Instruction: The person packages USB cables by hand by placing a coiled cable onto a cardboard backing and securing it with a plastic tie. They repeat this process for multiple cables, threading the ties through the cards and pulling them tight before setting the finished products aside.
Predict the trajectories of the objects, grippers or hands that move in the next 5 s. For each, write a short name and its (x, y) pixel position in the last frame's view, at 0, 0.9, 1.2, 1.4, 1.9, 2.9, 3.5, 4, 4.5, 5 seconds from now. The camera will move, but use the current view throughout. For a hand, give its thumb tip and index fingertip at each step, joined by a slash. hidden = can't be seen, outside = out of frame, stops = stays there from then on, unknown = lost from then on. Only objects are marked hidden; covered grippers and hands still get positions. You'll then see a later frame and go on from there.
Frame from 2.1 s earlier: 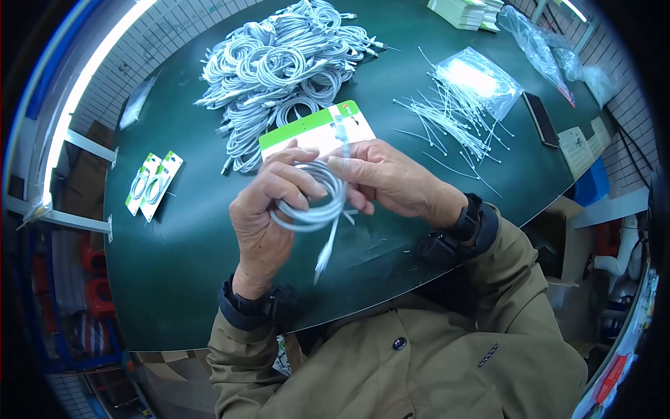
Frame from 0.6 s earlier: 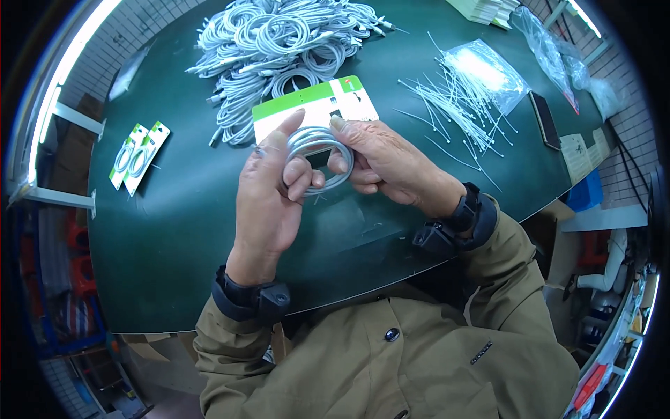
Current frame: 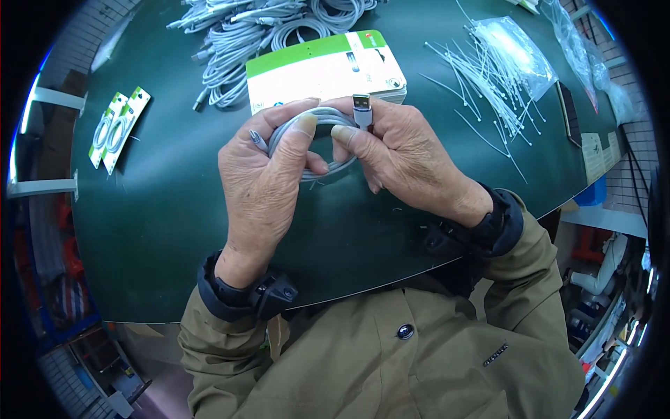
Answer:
coiled white USB cable: (312, 144) (327, 166) (329, 171) (334, 181) (318, 183) (332, 102) (323, 112) (325, 125) (344, 136) (367, 69)
left hand: (311, 120)/(314, 107) (331, 134)/(335, 125) (334, 149)/(340, 134) (327, 148)/(343, 138) (300, 153)/(324, 129) (366, 151)/(369, 101) (353, 150)/(355, 141) (344, 167)/(360, 162) (348, 188)/(368, 182) (354, 133)/(361, 116)
right hand: (337, 130)/(323, 123) (345, 138)/(352, 170) (348, 155)/(355, 183) (351, 167)/(364, 195) (329, 179)/(347, 205) (377, 90)/(343, 64) (379, 139)/(343, 78) (352, 149)/(350, 135) (382, 187)/(363, 149) (385, 120)/(389, 101)

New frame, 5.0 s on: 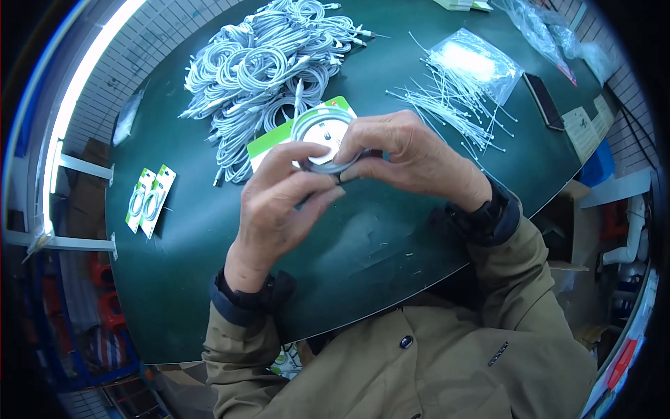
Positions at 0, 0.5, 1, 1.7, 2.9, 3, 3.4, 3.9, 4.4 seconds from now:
coiled white USB cable: (327, 140) (349, 99) (351, 92) (305, 160) (305, 159) (306, 159) (299, 165) (296, 180) (301, 184)
green and white backing card: (304, 138) (319, 140) (313, 145) (304, 156) (299, 174) (300, 172) (299, 172) (302, 180) (305, 189)
left hand: (330, 190)/(328, 178) (311, 178)/(298, 121) (295, 165)/(292, 130) (321, 217)/(317, 210) (305, 202)/(316, 183) (307, 198)/(318, 180) (295, 200)/(313, 182) (288, 181)/(294, 172) (288, 182)/(293, 172)
right hand: (349, 175)/(348, 160) (356, 129)/(351, 117) (358, 121)/(347, 109) (322, 192)/(313, 180) (333, 195)/(323, 184) (333, 193)/(323, 181) (326, 202)/(315, 189) (323, 216)/(308, 201) (326, 216)/(317, 202)

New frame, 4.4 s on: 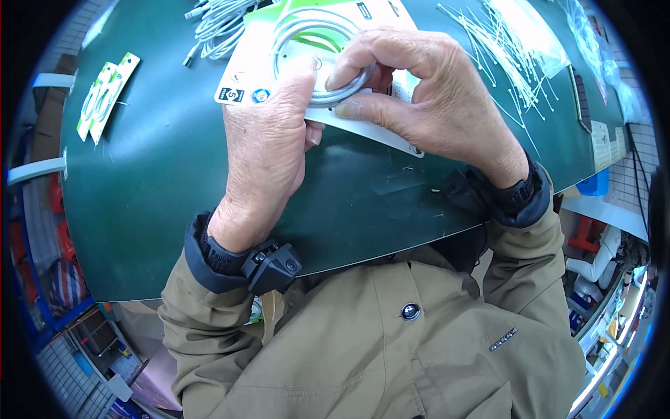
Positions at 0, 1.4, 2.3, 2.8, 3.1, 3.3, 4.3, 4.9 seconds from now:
coiled white USB cable: (321, 58) (314, 57) (305, 54) (256, 47) (252, 40) (247, 43) (321, 122) (382, 173)
green and white backing card: (322, 68) (323, 59) (313, 62) (294, 58) (295, 48) (291, 49) (322, 104) (362, 149)
white plastic zip tie: (510, 107) (510, 107) (510, 107) (510, 107) (510, 107) (491, 99) outside outside
left hand: (305, 50)/(310, 42) (314, 62)/(300, 44) (302, 58)/(287, 40) (248, 58)/(236, 44) (248, 46)/(237, 28) (246, 48)/(233, 31) (299, 123)/(279, 82) (352, 162)/(358, 130)
right hand: (346, 112)/(340, 88) (353, 109)/(340, 90) (350, 105)/(334, 84) (439, 64)/(433, 38) (501, 99)/(504, 91) (489, 109)/(496, 106) outside outside

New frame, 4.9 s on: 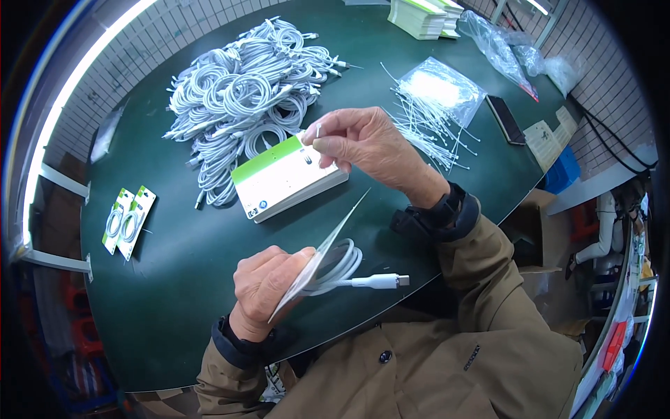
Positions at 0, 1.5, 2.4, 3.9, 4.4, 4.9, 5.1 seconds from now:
coiled white USB cable: (333, 267) (434, 327) (432, 318) (242, 178) (256, 182) (261, 183) (262, 181)
green and white backing card: (317, 257) (370, 299) (362, 295) (250, 182) (267, 185) stops
white plastic zip tie: (318, 132) (318, 222) (328, 244) (274, 230) (286, 236) stops
left hand: (316, 265)/(310, 247) (335, 321)/(356, 289) (347, 299)/(347, 269) (238, 182)/(231, 175) (257, 183)/(251, 175) (264, 187)/(256, 180) (260, 185)/(250, 178)
right hand: (316, 143)/(306, 142) (336, 250)/(339, 232) (345, 265)/(343, 256) (300, 202)/(298, 193) (302, 198)/(297, 191) (298, 220)/(290, 214) (295, 228)/(294, 221)

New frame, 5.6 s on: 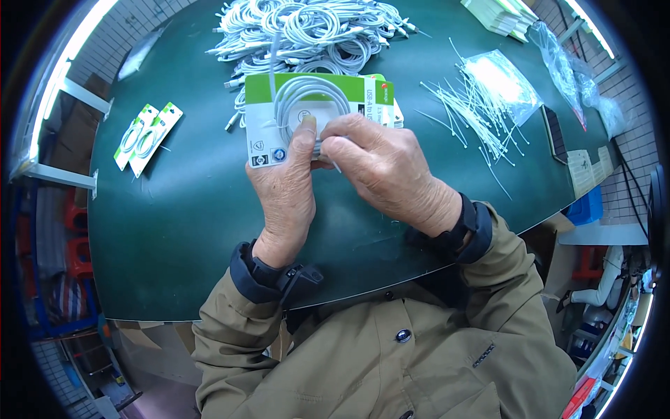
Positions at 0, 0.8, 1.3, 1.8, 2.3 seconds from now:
green and white backing card: (318, 117) (310, 112) stops
white plastic zip tie: (334, 163) (329, 189) (329, 197) (328, 207) (328, 208)
left hand: (308, 119)/(301, 107) (303, 124)/(284, 101) (299, 125)/(280, 107) (307, 121)/(290, 104) (304, 122)/(286, 106)
right hand: (338, 157)/(332, 150) (336, 170)/(331, 163) (334, 179)/(327, 171) (327, 201)/(323, 188) (328, 199)/(320, 192)

